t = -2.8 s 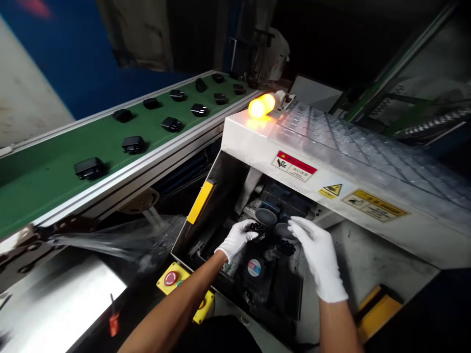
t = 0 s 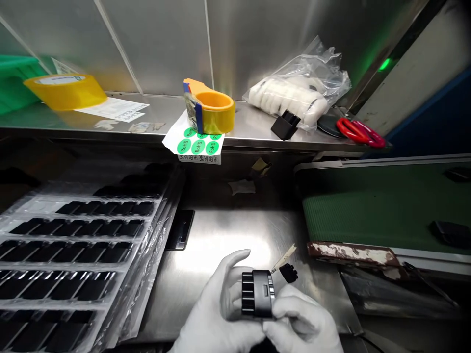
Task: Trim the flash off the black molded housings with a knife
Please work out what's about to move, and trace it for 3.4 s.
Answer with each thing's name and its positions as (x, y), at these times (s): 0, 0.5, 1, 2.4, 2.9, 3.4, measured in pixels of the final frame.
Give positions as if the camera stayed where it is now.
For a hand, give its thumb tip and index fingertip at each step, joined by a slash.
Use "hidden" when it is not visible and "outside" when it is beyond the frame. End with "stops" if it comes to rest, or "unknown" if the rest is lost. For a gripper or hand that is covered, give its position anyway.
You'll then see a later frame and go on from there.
black molded plug housing: (257, 293) (256, 305) (266, 332) outside outside outside
left hand: (264, 338)/(249, 257) (268, 327)/(252, 269) outside/(264, 282) outside/(289, 305) unknown
right hand: (262, 329)/(266, 329) (269, 327)/(267, 337) outside outside unknown

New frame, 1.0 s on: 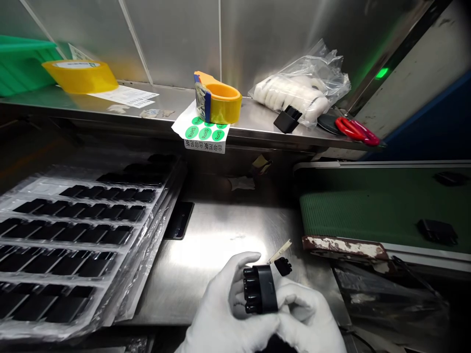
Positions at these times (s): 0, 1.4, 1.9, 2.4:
black molded plug housing: (260, 290) (270, 316) (275, 324) (279, 330)
left hand: (273, 323)/(259, 261) outside/(281, 281) unknown
right hand: (264, 328)/(274, 329) (279, 327)/(267, 325) unknown

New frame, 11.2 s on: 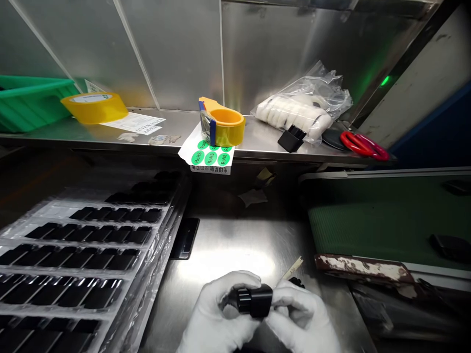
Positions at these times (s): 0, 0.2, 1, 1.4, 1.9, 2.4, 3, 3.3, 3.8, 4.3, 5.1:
black molded plug housing: (254, 300) (254, 298) (247, 312) outside outside (249, 349) (250, 324) (251, 327) (250, 311) (255, 328) (247, 307)
left hand: (272, 316)/(261, 298) (269, 311)/(264, 297) (251, 314)/(253, 310) outside (239, 341)/outside (230, 335)/outside outside/(258, 319) (260, 341)/(261, 321) (249, 326)/(256, 287) (248, 338)/(268, 303) (256, 338)/(259, 296)
right hand: (261, 313)/(259, 317) (262, 319)/(259, 318) (253, 334)/(258, 338) outside/(259, 300) outside/(261, 308) outside/(247, 294) outside/(254, 344) (251, 352)/outside (260, 343)/(255, 338) outside/(265, 290) (266, 332)/(268, 297)

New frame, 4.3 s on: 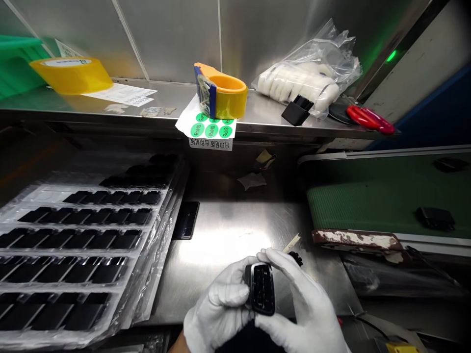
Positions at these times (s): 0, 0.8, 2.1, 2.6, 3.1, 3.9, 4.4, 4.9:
black molded plug housing: (261, 288) (252, 272) (257, 289) (266, 296) (265, 322) (305, 285) (337, 279) (334, 318)
left hand: (255, 295)/(272, 266) (261, 296)/(263, 262) (271, 301)/(266, 282) (275, 323)/(267, 288) (256, 320)/(259, 306) unknown
right hand: (255, 310)/(268, 256) (269, 292)/(270, 264) (259, 288)/(256, 272) (269, 311)/(265, 277) (263, 345)/(270, 299) (310, 316)/(298, 268) (350, 329)/(308, 240) outside/(303, 267)

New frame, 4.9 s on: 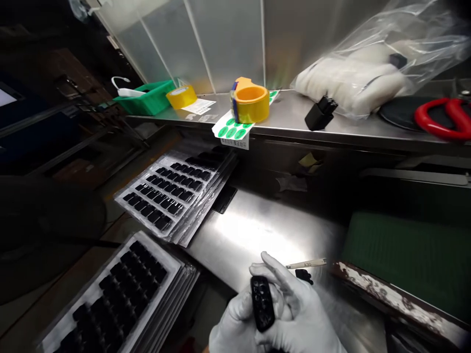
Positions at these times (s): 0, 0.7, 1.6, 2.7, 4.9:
black molded plug housing: (262, 303) (164, 269) (142, 275) (148, 291) (130, 293)
left hand: (246, 290)/(269, 306) (164, 282)/(168, 267) (138, 287)/(148, 270) (143, 289)/(148, 297) (116, 302)/(134, 287)
right hand: (261, 341)/(262, 258) (162, 278)/(179, 260) (139, 287)/(157, 267) (144, 305)/(159, 268) (132, 309)/(143, 278)

